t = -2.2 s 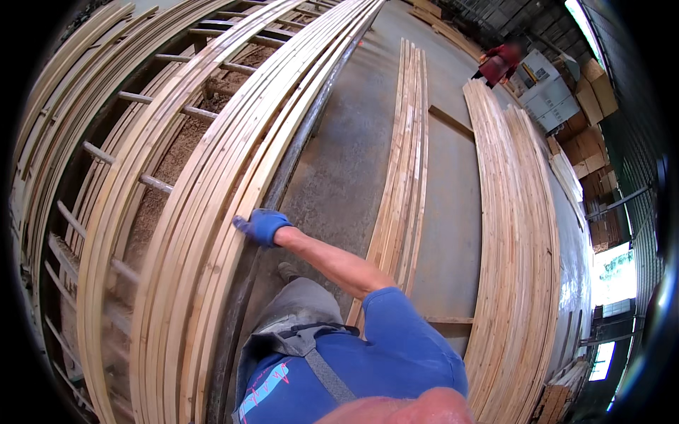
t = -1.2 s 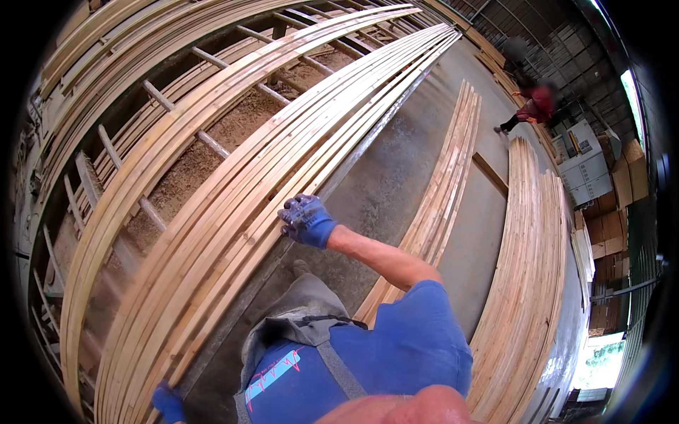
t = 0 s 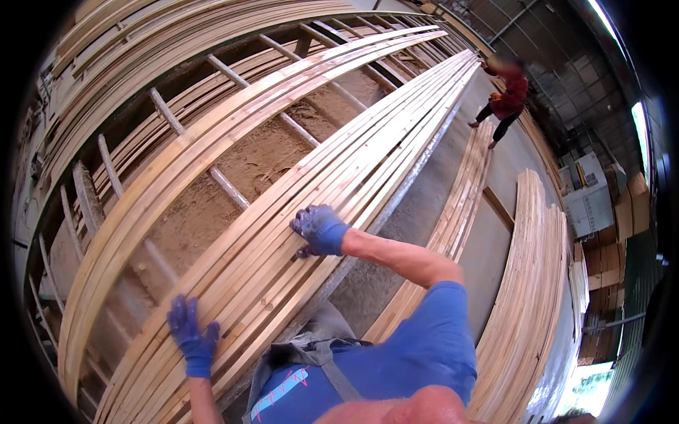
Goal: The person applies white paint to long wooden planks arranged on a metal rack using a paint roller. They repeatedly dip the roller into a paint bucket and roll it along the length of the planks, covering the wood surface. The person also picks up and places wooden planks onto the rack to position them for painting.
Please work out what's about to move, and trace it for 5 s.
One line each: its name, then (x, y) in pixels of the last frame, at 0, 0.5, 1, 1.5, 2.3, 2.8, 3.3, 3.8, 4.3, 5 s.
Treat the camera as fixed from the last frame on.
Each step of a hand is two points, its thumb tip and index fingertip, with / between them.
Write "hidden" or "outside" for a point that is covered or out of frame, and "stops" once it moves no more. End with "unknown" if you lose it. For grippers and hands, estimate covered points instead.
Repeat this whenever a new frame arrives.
row of long wooden planks: (292, 223) (309, 223) (291, 199) (290, 208) (330, 201) (333, 203) (324, 200) (330, 198) (330, 193) (325, 185)
left hand: (218, 327)/(193, 301) (236, 366)/(218, 339) (218, 345)/(202, 327) (155, 280)/(151, 286) (216, 317)/(187, 294) (176, 306)/(184, 326) (160, 288)/(166, 289) (231, 321)/(227, 321) (215, 311)/(216, 313) (216, 304)/(214, 304)
right hand: (303, 249)/(299, 226) (332, 279)/(310, 250) (308, 247)/(292, 231) (306, 243)/(300, 219) (318, 221)/(317, 203) (316, 216)/(320, 204) (295, 222)/(296, 212) (308, 259)/(286, 229) (286, 247)/(292, 239) (319, 249)/(298, 239)

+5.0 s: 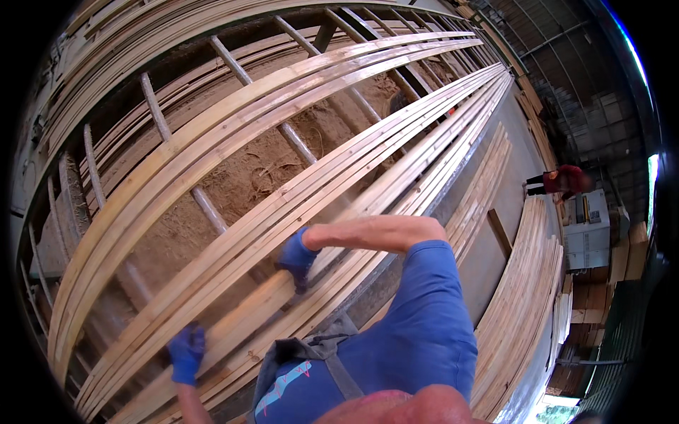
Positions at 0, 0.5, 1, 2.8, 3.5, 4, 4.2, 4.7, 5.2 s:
row of long wooden planks: (324, 217) (332, 223) (332, 227) (217, 356) outside (250, 378) (362, 287) (310, 323) outside
left hand: (197, 329)/(195, 327) (195, 331)/(196, 336) (199, 341)/(193, 340) (232, 307)/(204, 286) (239, 338)/(203, 334) (200, 369)/(174, 375) (203, 328)/(176, 321) (230, 306)/(203, 292) (218, 369)/(201, 356)
right hand: (307, 293)/(286, 273) (297, 285)/(278, 266) (295, 285)/(278, 263) (332, 286)/(329, 267) (259, 219)/(264, 207) (212, 287)/(217, 271) (258, 262)/(266, 244) (307, 258)/(320, 249) (164, 317)/(150, 303)

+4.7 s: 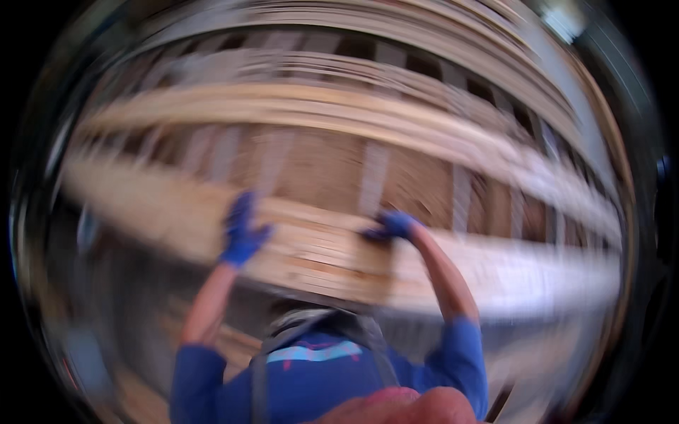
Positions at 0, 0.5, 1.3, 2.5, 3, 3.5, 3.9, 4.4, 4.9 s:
row of long wooden planks: (339, 254) (101, 327) outside outside outside outside outside outside hidden
left hand: (266, 229)/(254, 200) (213, 264)/(208, 244) (166, 367)/(171, 364) (129, 369)/(133, 367) (131, 383)/(133, 381) (115, 377)/(118, 375) (149, 403)/(152, 397) outside outside
right hand: (359, 235)/(373, 238) (205, 195)/(203, 178) (108, 278)/(100, 266) (68, 215)/(70, 206) (59, 235)/(63, 229) (66, 313)/(69, 316) (99, 360)/(101, 358) (112, 397)/(112, 395) outside

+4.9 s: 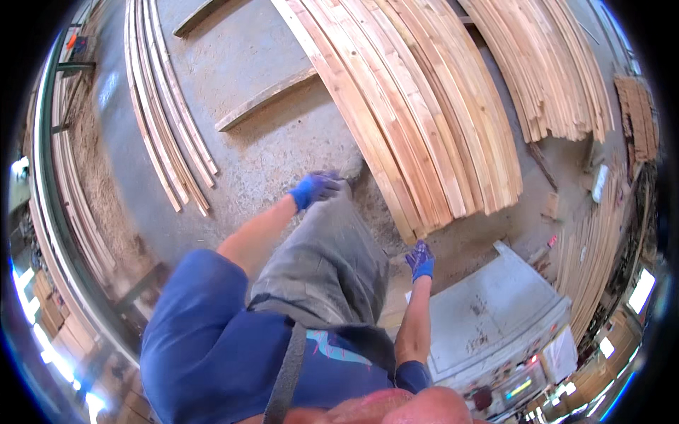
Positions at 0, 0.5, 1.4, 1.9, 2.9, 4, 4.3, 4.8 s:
small bundle of long wooden planks: (355, 101) (388, 122) (372, 97) (361, 77) outside outside (340, 12) (194, 97)
left hand: (334, 177)/(339, 178) (403, 158)/(396, 165) (398, 131)/(395, 142) (397, 129)/(401, 134) (403, 57)/(412, 63) (417, 34)/(433, 47) (370, 76)/(404, 80) (213, 168)/(248, 157)
right hand: (423, 243)/(422, 240) (433, 218)/(431, 223) (440, 234)/(437, 232) (449, 223)/(446, 224) (481, 142)/(474, 146) (546, 202)/(536, 193) (468, 229)/(464, 208) (284, 291)/(307, 279)

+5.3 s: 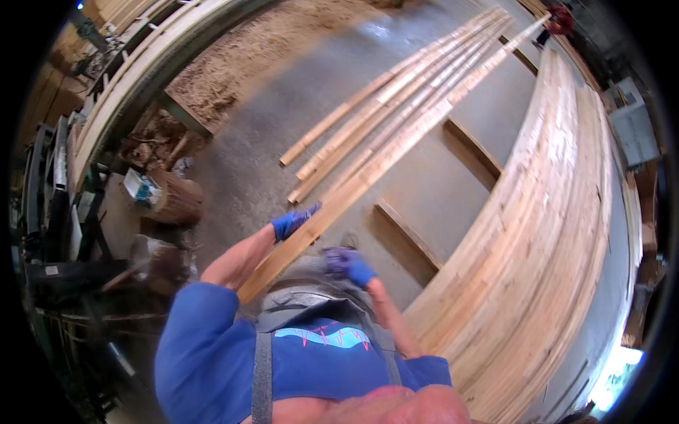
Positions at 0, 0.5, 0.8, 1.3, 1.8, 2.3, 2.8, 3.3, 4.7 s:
small bundle of long wooden planks: (408, 138) (341, 124) (276, 72) (186, 49) (136, 44) (134, 51) (137, 59) (126, 58) (160, 44)
single long wooden plank: hidden (144, 56) (144, 56) (144, 56) (144, 56) (144, 56) (144, 56) (144, 56) (156, 32)
left hand: (321, 211)/(327, 223) (246, 194)/(256, 204) (181, 174)/(192, 184) (144, 94)/(145, 93) (115, 76)/(111, 76) (115, 78)/(117, 85) (120, 82)/(121, 90) (121, 83)/(114, 81) (121, 88)/(117, 86)
right hand: (331, 262)/(324, 257) (380, 129)/(358, 130) (335, 64)/(314, 58) (236, 17)/(237, 21) (180, 15)/(182, 20) (164, 29)/(168, 33) (173, 35)/(176, 42) (149, 38)/(153, 42) (153, 44)/(154, 45)

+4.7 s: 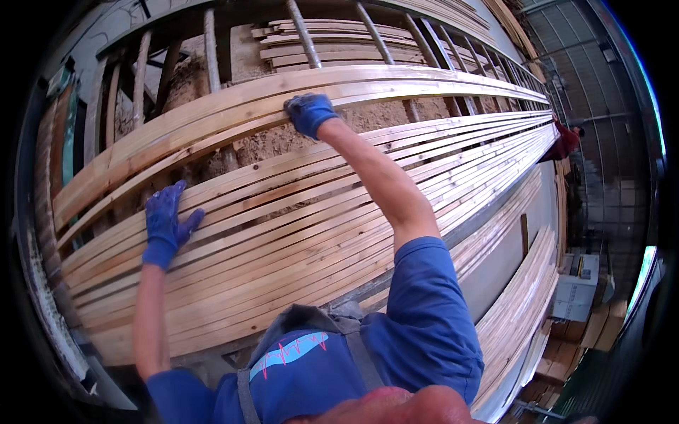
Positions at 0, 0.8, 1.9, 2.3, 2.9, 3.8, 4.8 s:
row of long wooden planks: (339, 244) (339, 244) (240, 255) (277, 249) (246, 166) stops
small bundle of long wooden planks: (329, 167) (335, 171) (269, 178) (285, 154) (237, 131) stops
single long wooden plank: (329, 101) (340, 111) (269, 159) (284, 134) (236, 111) stops
paint roller with white reservoir box: (217, 362) (217, 362) (217, 362) (217, 362) (217, 362) (225, 389) (307, 178)
left hand: (200, 212)/(182, 183) (192, 213)/(180, 185) (222, 219)/(202, 201) (252, 273)/(208, 259) (305, 354)/(285, 348) (280, 372)/(274, 370) (187, 366)/(188, 353)
right hand: (298, 112)/(297, 112) (291, 121)/(289, 117) (296, 165)/(301, 163) (291, 159)/(290, 151) (279, 326)/(262, 319) (262, 387)/(253, 375) (336, 180)/(337, 177)

